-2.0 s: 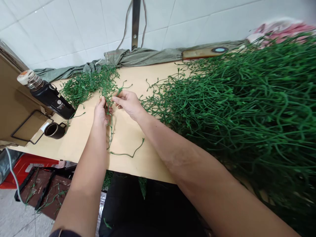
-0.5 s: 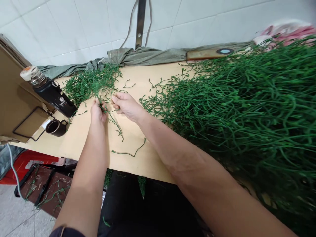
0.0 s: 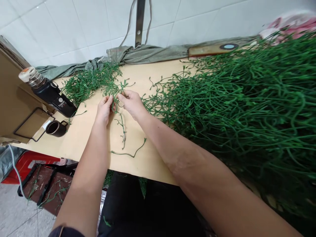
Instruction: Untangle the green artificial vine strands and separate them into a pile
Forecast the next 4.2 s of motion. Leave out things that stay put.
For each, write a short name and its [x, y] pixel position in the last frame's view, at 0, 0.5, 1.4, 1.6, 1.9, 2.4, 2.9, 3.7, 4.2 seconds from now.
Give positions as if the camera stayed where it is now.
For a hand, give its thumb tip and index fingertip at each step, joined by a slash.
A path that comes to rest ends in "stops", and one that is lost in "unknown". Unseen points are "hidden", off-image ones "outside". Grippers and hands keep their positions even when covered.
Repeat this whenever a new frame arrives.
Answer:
tangled green artificial vine bunch: [115, 100] [112, 102] [114, 101] [117, 101] [113, 101] [104, 107] [118, 102] [121, 99] [127, 100]
left hand: [113, 94]/[111, 99] [109, 94]/[108, 99] [114, 95]/[110, 102] [116, 96]/[113, 103] [111, 96]/[110, 100] [103, 97]/[103, 101] [115, 96]/[114, 100] [122, 98]/[120, 103] [132, 100]/[125, 109]

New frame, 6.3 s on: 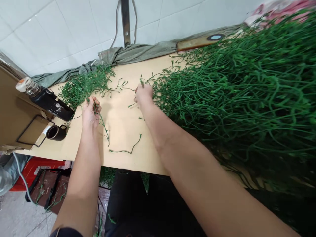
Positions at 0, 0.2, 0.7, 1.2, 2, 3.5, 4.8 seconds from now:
tangled green artificial vine bunch: [98, 112] [100, 110] [103, 112] [105, 107] [101, 111] [96, 110] [105, 104]
left hand: [95, 94]/[96, 100] [97, 94]/[98, 99] [103, 96]/[102, 99] [102, 96]/[104, 98] [95, 95]/[102, 100] unknown

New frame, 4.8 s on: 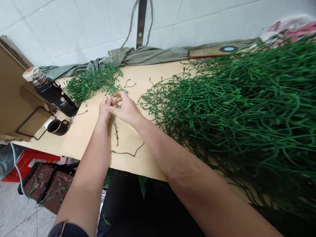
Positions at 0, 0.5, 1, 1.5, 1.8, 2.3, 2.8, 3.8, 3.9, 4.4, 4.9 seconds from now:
tangled green artificial vine bunch: [113, 102] [114, 101] [117, 98] [108, 108] [116, 104] [122, 99] [122, 105] [128, 113] [129, 112] stops
left hand: [111, 94]/[111, 102] [111, 93]/[112, 103] [114, 96]/[115, 103] [104, 92]/[107, 102] [116, 95]/[115, 106] [122, 100]/[119, 100] [121, 102]/[121, 100] [131, 105]/[132, 111] [128, 103]/[130, 107] [129, 102]/[131, 106] [128, 103]/[132, 105]
right hand: [107, 107]/[114, 99] [119, 101]/[119, 108] [120, 90]/[121, 103] [127, 78]/[124, 95] [132, 95]/[134, 98] [130, 91]/[129, 99] [128, 95]/[126, 101] [157, 80]/[156, 88] [146, 80]/[146, 89] [131, 89]/[134, 99] [149, 85]/[146, 92]

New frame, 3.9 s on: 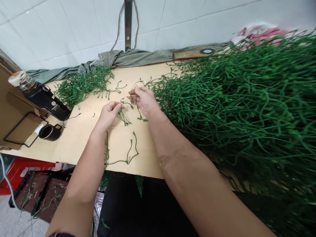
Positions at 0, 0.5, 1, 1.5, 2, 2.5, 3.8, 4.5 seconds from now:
tangled green artificial vine bunch: [121, 113] [123, 111] [123, 112] [116, 111] [101, 100] [154, 130] [153, 145] [147, 134]
single bent green vine strand: [126, 162] [126, 162] [126, 162] [126, 162] [139, 140] hidden hidden hidden
left hand: [121, 104]/[122, 109] [121, 104]/[123, 107] [121, 104]/[124, 106] [115, 103]/[117, 103] [103, 93]/[99, 94] [149, 123]/[143, 125] [159, 145]/[151, 156] [150, 129]/[145, 140]
right hand: [137, 82]/[137, 91] [123, 91]/[126, 101] [139, 87]/[137, 93] [129, 110]/[132, 107] [137, 122]/[137, 115] [157, 124]/[156, 122] [224, 74]/[221, 86] [148, 125]/[147, 134]

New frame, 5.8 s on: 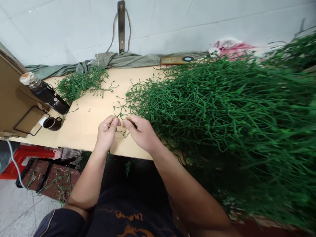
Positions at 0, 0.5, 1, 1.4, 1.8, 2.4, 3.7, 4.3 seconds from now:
tangled green artificial vine bunch: [120, 122] [77, 122] [85, 126] [81, 144] hidden hidden hidden hidden
tangled green artificial vine bunch: hidden hidden hidden hidden [94, 90] [96, 84] [99, 119] [101, 119]
left hand: [120, 117]/[118, 127] [74, 111]/[77, 119] [75, 107]/[84, 106] [59, 118]/[65, 121] [75, 103]/[76, 100] [98, 87]/[99, 87] [108, 132]/[111, 128] [91, 123]/[92, 122]
right hand: [123, 121]/[123, 128] [219, 92]/[202, 90] [185, 117]/[173, 100] [125, 143]/[123, 136] [129, 132]/[129, 126] [130, 130]/[127, 126] [107, 127]/[108, 125] [112, 125]/[111, 127]

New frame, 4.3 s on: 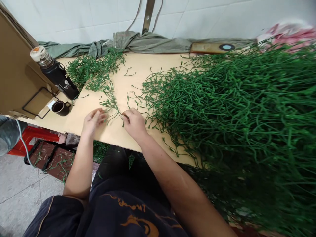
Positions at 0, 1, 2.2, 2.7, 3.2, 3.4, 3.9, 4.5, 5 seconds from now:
tangled green artificial vine bunch: [112, 107] [113, 105] [119, 103] [119, 100] [123, 98] [127, 98] [127, 100] [129, 103] [129, 104]
right hand: [123, 116]/[121, 117] [122, 124]/[116, 127] [134, 110]/[128, 112] [165, 97]/[173, 85] [133, 104]/[130, 106] [140, 101]/[139, 106] [137, 95]/[142, 100] [133, 104]/[135, 105] [131, 110]/[133, 108]

